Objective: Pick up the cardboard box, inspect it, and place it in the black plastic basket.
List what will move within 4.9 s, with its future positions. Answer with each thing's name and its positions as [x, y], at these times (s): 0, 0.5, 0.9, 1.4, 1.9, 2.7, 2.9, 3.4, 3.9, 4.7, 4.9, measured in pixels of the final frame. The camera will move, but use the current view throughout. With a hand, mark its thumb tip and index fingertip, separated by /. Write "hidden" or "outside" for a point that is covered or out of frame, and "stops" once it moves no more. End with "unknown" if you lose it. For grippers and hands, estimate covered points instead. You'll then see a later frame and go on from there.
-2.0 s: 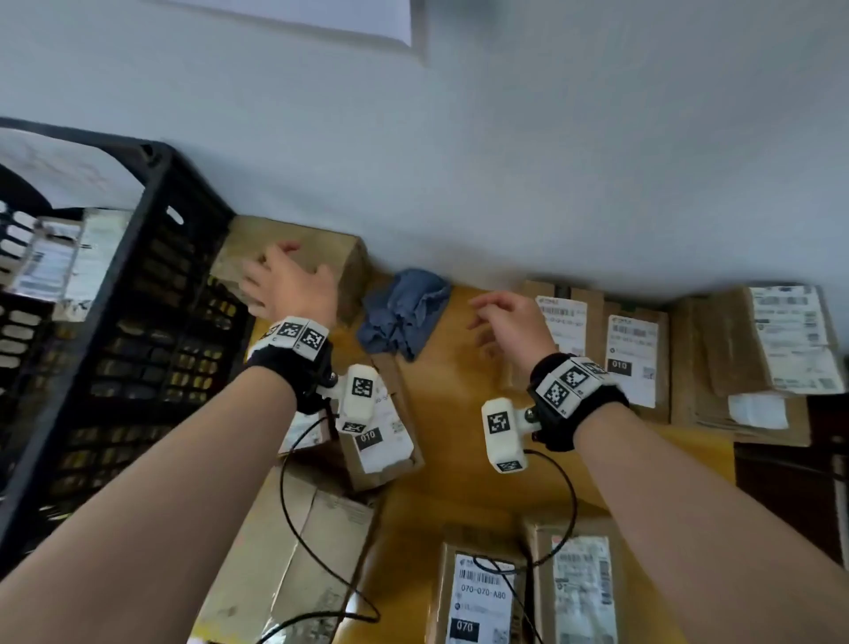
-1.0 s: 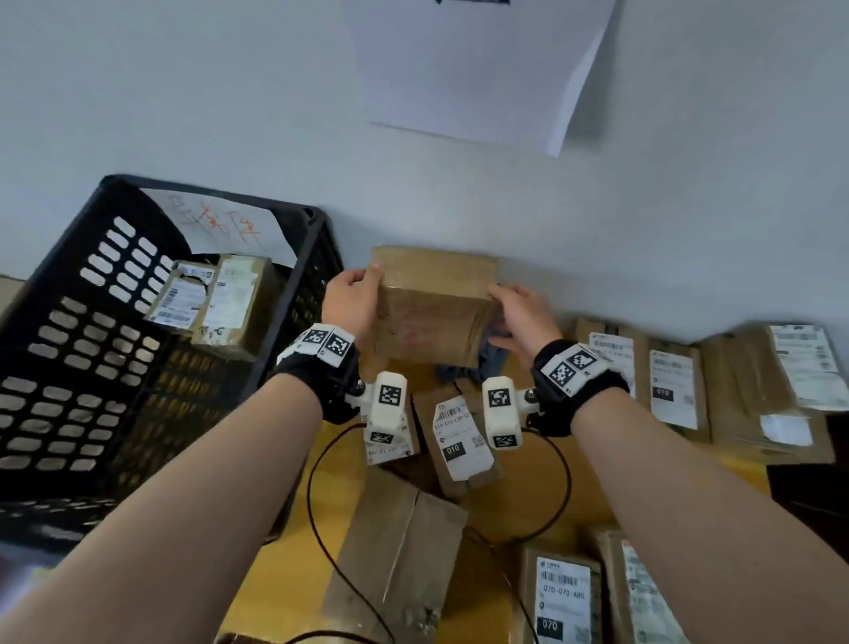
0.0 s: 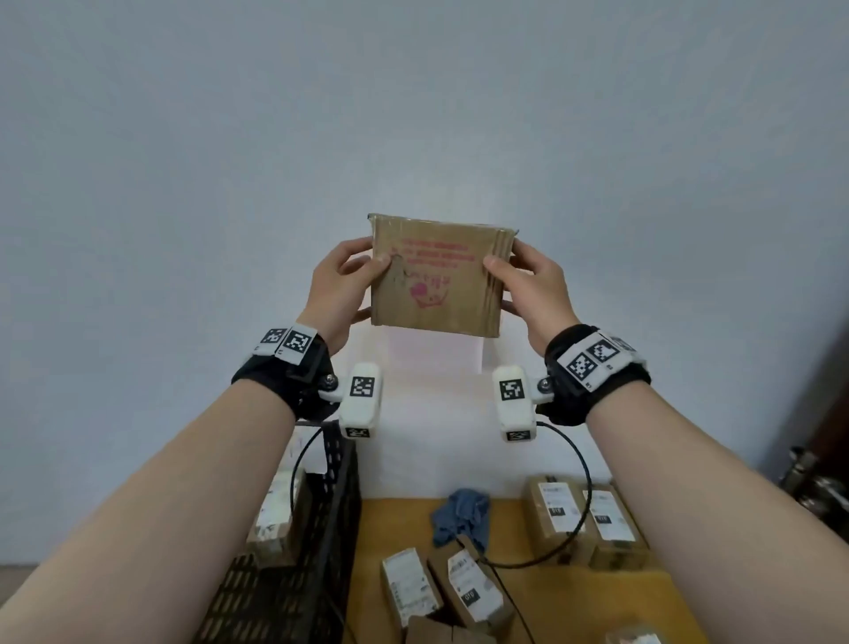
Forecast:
taped cardboard box with pink print and 2007 sticker: [439, 276] [427, 241] [422, 247] [430, 261] [438, 257] [442, 255] [444, 255] [436, 239] [433, 236] [442, 238] [439, 252]
left hand: [389, 255]/[381, 244] [386, 223]/[348, 207] [380, 222]/[333, 211] [418, 245]/[352, 217] [391, 255]/[399, 237] [395, 254]/[408, 248] [398, 252]/[397, 244] [409, 237]/[390, 239] [383, 216]/[372, 225] [389, 212]/[401, 234] [401, 226]/[387, 235]
right hand: [489, 258]/[490, 241] [493, 214]/[497, 192] [493, 223]/[478, 206] [454, 232]/[458, 217] [474, 236]/[473, 243] [463, 254]/[490, 228] [461, 254]/[491, 226] [487, 244]/[501, 214] [474, 225]/[481, 211] [492, 236]/[511, 240] [489, 242]/[489, 234]

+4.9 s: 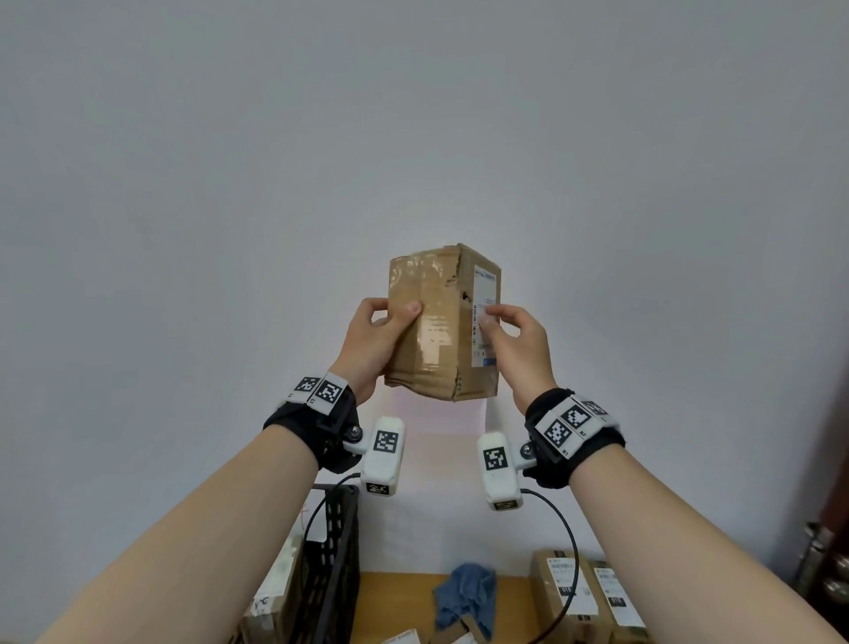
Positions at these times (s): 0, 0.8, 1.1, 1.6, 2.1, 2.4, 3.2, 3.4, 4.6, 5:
taped cardboard box with pink print and 2007 sticker: [444, 321] [458, 323] [456, 327] [451, 327] [443, 326] [439, 317] [443, 336] [443, 336] [441, 324] [445, 376]
left hand: [413, 299]/[399, 306] [417, 313]/[421, 302] [418, 322]/[420, 302] [423, 317]/[399, 311] [401, 294]/[413, 319] [404, 322]/[406, 297] [394, 326]/[409, 315] [400, 308]/[408, 311] [397, 302]/[415, 323] [429, 368]/[412, 379]
right hand: [488, 314]/[488, 307] [473, 304]/[476, 308] [468, 314]/[473, 300] [482, 311]/[479, 310] [488, 294]/[475, 308] [478, 322]/[480, 292] [489, 308]/[479, 316] [480, 308]/[481, 318] [494, 344]/[484, 340] [497, 381]/[484, 370]

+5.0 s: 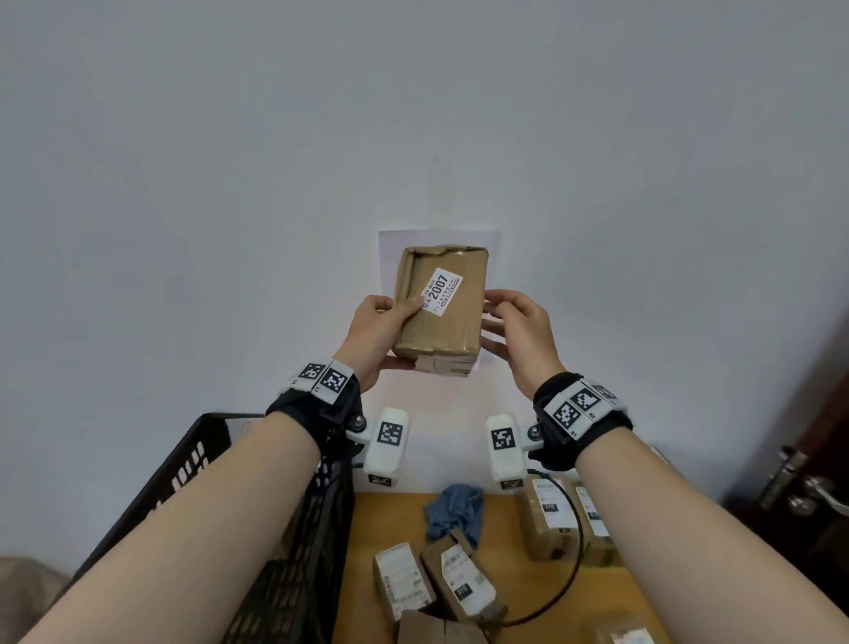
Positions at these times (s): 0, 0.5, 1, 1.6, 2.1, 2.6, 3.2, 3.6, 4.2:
taped cardboard box with pink print and 2007 sticker: [440, 308] [431, 465] [405, 521] [407, 524] [405, 525] [402, 506] [407, 535] stops
left hand: [422, 299]/[403, 311] [412, 454]/[399, 464] [382, 517]/[363, 531] [391, 518]/[374, 529] [387, 521]/[372, 531] [378, 512]/[373, 501] [391, 529]/[375, 530] [397, 518]/[376, 528] [393, 539]/[394, 532]
right hand: [497, 313]/[483, 302] [459, 445]/[456, 452] [427, 471]/[428, 489] [406, 499]/[419, 519] [404, 504]/[411, 523] [431, 455]/[423, 482] [429, 538]/[432, 500] [418, 487]/[413, 484] [398, 509]/[414, 537]

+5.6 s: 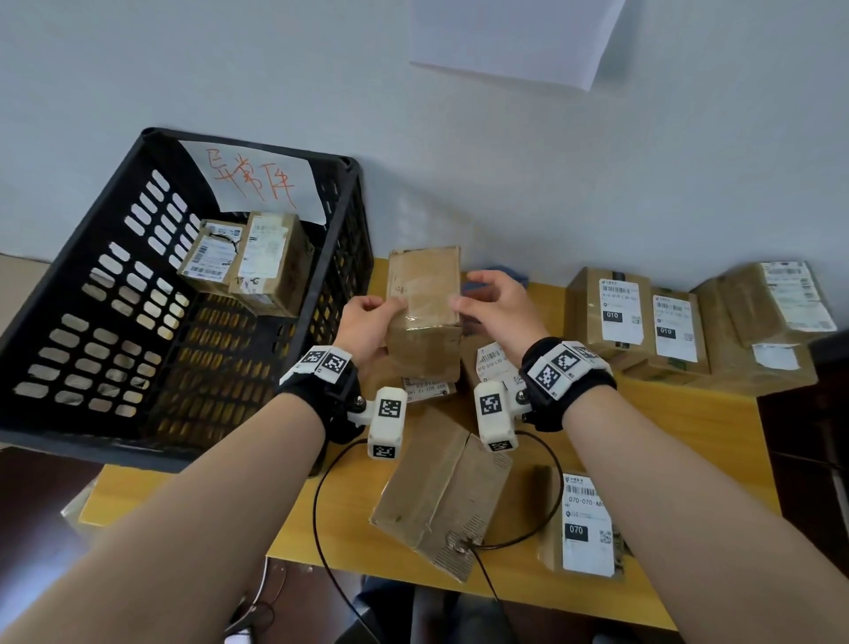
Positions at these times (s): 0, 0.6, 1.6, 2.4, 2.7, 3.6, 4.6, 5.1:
taped cardboard box with pink print and 2007 sticker: [424, 312] [434, 315] [430, 295] [426, 327] [427, 322] [429, 311] [438, 274] [414, 335]
left hand: [404, 299]/[390, 304] [415, 304]/[407, 301] [384, 269]/[397, 282] [412, 334]/[393, 320] [411, 331]/[394, 316] [399, 311]/[395, 293] [390, 264]/[389, 272] [393, 334]/[371, 334]
right hand: [452, 298]/[466, 277] [432, 288]/[450, 307] [473, 254]/[467, 272] [426, 320]/[442, 344] [412, 306]/[432, 333] [431, 296]/[469, 285] [432, 322]/[501, 248] [441, 341]/[437, 335]

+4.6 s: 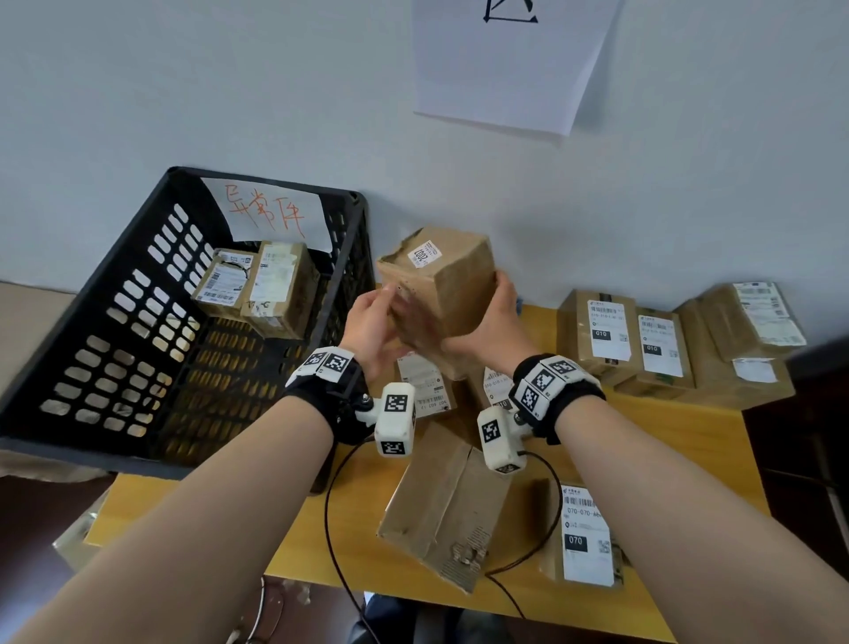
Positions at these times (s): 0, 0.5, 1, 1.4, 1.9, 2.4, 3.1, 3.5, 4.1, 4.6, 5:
taped cardboard box with pink print and 2007 sticker: [439, 295] [417, 353] [421, 352] [417, 350] [428, 353] [428, 334] [419, 337] [413, 336] [432, 335] [435, 334] [433, 345]
left hand: [395, 286]/[394, 294] [397, 352]/[376, 353] [418, 351]/[376, 362] [409, 347]/[363, 351] [418, 334]/[398, 364] [403, 331]/[367, 336] [419, 339]/[389, 338] [418, 330]/[377, 331] [408, 329]/[390, 344] [414, 332]/[396, 329] [413, 351]/[396, 339]
right hand: [434, 339]/[496, 271] [442, 358]/[438, 353] [417, 334]/[425, 360] [412, 338]/[417, 354] [429, 327]/[435, 316] [449, 294]/[453, 304] [420, 298]/[430, 337] [411, 317]/[422, 340] [433, 308]/[440, 297] [456, 321]/[477, 301] [431, 310]/[436, 343]

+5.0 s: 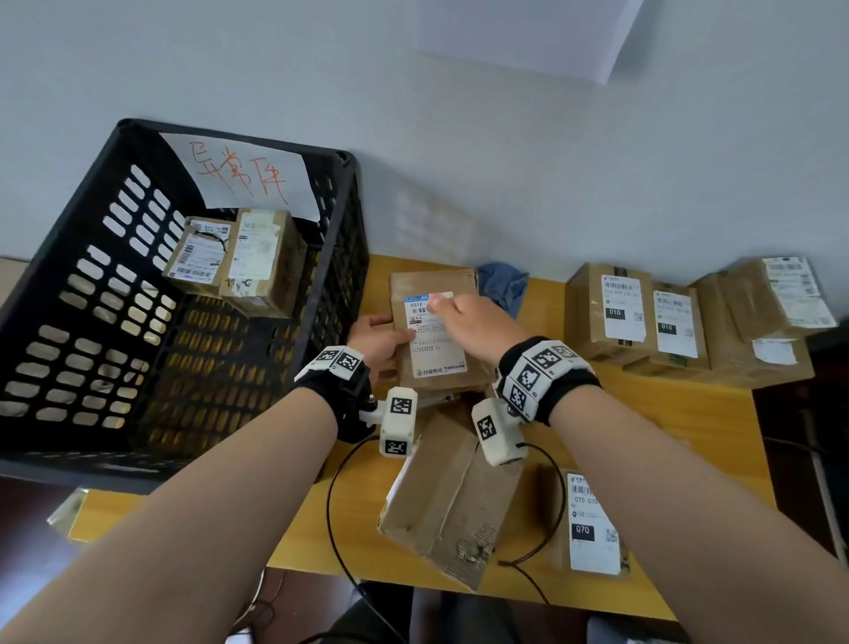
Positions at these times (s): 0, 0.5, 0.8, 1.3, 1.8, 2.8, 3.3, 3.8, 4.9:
taped cardboard box with pink print and 2007 sticker: [436, 331] [438, 332] [441, 331] [447, 319] [443, 326] [441, 329] [452, 289] [470, 126] [141, 154]
left hand: [414, 337]/[394, 321] [422, 338]/[403, 332] [400, 321]/[414, 345] [420, 318]/[415, 340] [426, 326]/[413, 323] [412, 320]/[418, 331] [415, 307]/[444, 279] [452, 123]/[398, 117] [28, 164]/[96, 147]
right hand: [435, 294]/[440, 329] [435, 316]/[438, 341] [451, 320]/[444, 326] [470, 291]/[473, 301] [449, 281]/[455, 317] [455, 277]/[440, 288] [500, 276]/[492, 289] [557, 129]/[528, 132] [203, 167]/[228, 170]

